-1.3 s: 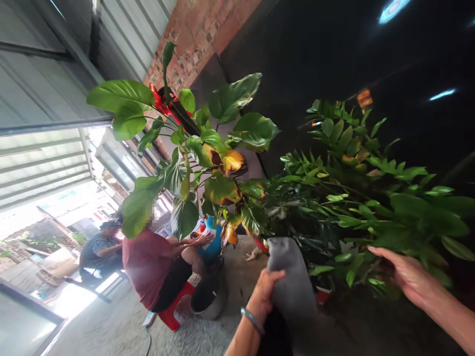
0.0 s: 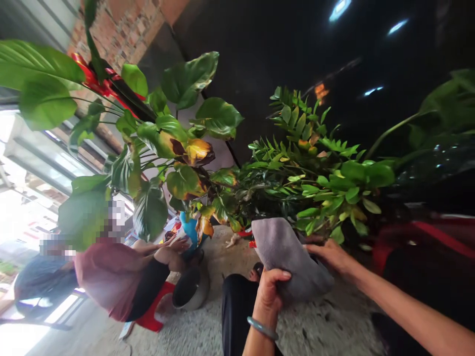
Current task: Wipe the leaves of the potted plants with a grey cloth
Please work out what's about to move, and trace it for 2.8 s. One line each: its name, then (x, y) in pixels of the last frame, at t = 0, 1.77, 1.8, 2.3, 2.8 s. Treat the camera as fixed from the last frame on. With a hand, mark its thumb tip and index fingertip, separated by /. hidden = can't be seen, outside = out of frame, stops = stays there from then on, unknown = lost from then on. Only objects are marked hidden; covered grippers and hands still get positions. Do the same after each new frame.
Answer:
grey cloth: (288, 259) (323, 234) (318, 231) (308, 227) (317, 234)
left hand: (286, 276)/(284, 260) (320, 235)/(316, 221) (315, 233)/(311, 220) (306, 232)/(305, 221) (310, 230)/(308, 222)

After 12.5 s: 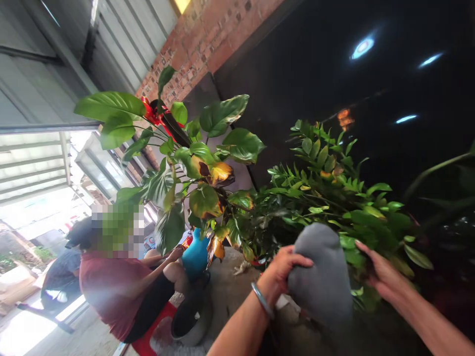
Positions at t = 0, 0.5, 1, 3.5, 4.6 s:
grey cloth: (322, 275) (320, 288) (319, 302) hidden (263, 244)
left hand: (313, 267)/(312, 256) (311, 278)/(311, 268) (310, 293)/(309, 281) unknown

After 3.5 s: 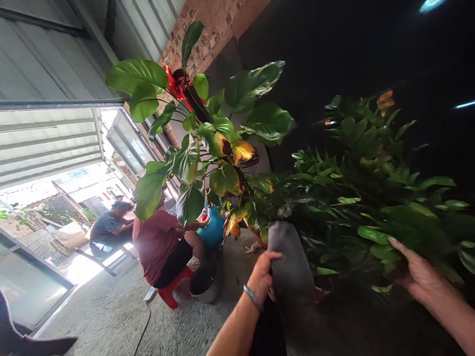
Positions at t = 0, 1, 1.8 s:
grey cloth: hidden (283, 228) (353, 283)

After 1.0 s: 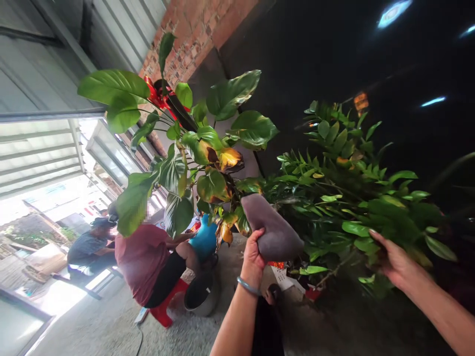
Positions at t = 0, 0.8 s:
grey cloth: (272, 230) (337, 278)
left hand: (269, 235)/(267, 234) (322, 265)/(318, 257)

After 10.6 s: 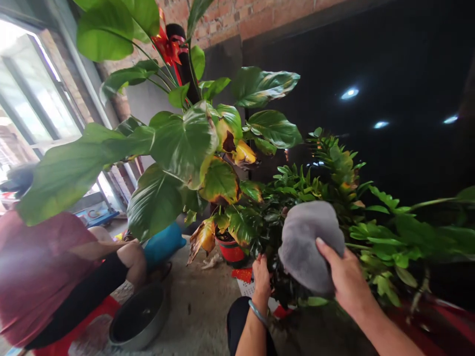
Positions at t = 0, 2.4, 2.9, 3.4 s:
grey cloth: (310, 245) (285, 306) (309, 302) (314, 288)
right hand: (313, 240)/(313, 241) (287, 290)/(281, 290) (308, 276)/(306, 284) (312, 267)/(309, 275)

